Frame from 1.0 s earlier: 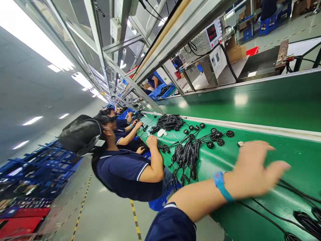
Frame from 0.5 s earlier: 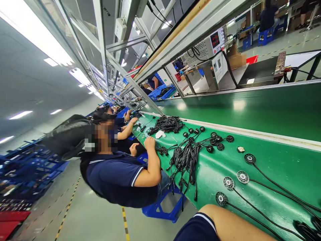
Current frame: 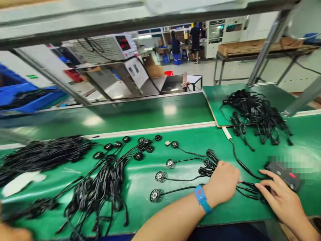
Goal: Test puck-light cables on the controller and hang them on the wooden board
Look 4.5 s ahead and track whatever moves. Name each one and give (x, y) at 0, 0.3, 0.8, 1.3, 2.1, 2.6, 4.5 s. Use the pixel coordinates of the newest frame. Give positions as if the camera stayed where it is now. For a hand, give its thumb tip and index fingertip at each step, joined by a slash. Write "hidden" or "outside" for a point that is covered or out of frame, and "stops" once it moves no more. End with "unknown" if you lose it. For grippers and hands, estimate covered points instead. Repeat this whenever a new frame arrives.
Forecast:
left hand: (242, 181)/(235, 178) (240, 180)/(234, 180) (247, 195)/(244, 192) unknown
right hand: (261, 189)/(262, 189) (268, 182)/(265, 186) (269, 186)/(274, 175) (263, 182)/(260, 176) (254, 180)/(257, 175) (208, 194)/(210, 167) unknown

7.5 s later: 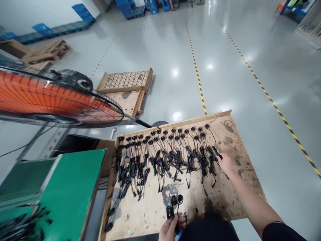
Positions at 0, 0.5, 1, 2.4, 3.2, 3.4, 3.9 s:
black puck-light cable: (180, 213) (198, 195) (215, 157) (213, 158) stops
black puck-light cable: (177, 214) (193, 196) hidden (180, 211) (205, 192) (217, 182) hidden
black puck-light cable: (173, 221) (191, 201) hidden (177, 216) (200, 198) (199, 199) (196, 206)
left hand: (179, 209)/(181, 213) (195, 196)/(197, 196) unknown
right hand: (219, 154)/(219, 154) (191, 192)/(194, 197) (208, 144)/(209, 147) (218, 163)/(221, 165) (198, 194)/(201, 197) (220, 177)/(218, 183) unknown

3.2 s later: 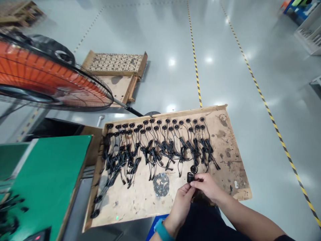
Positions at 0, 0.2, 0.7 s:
black puck-light cable: (196, 181) (208, 172) hidden
black puck-light cable: (191, 186) (190, 187) (186, 194)
left hand: (198, 184)/(200, 187) (194, 185)/(196, 182) (190, 190)/(193, 193)
right hand: (190, 182)/(192, 186) (211, 167)/(209, 173) unknown

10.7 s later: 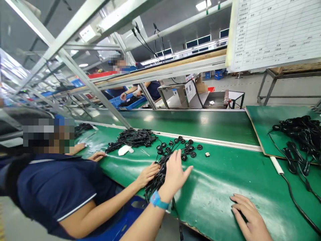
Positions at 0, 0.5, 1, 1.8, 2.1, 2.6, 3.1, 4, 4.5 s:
left hand: (190, 168)/(182, 153) (166, 156)/(165, 154) (169, 167)/(167, 161) (161, 162)/(160, 162) (165, 162)/(163, 163) (170, 170)/(167, 165) (169, 165)/(168, 165) (165, 162)/(163, 163) (166, 145)/(162, 147)

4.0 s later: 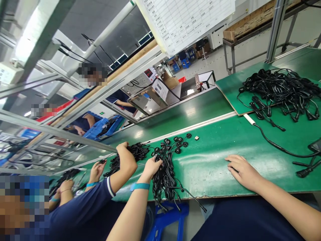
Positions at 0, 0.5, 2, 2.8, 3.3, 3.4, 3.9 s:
black puck-light cable: hidden (155, 163) (237, 154) (230, 154) (225, 139) stops
black puck-light cable: hidden (156, 166) (237, 160) (233, 147) (233, 147) (233, 147) (225, 144)
black puck-light cable: hidden (157, 171) (230, 168) (229, 167) (229, 166) (228, 166) (233, 147)
left hand: (162, 162)/(161, 162) (154, 147)/(151, 150) (222, 168)/(229, 168) (199, 157)/(196, 155) (194, 158)/(190, 155) (195, 165)/(190, 160) (201, 159)/(200, 156)
right hand: (230, 168)/(229, 170) (230, 168)/(229, 171) (241, 166)/(243, 164) (234, 157)/(231, 155) (234, 172)/(232, 164) (238, 175)/(234, 168) (239, 142)/(236, 139)

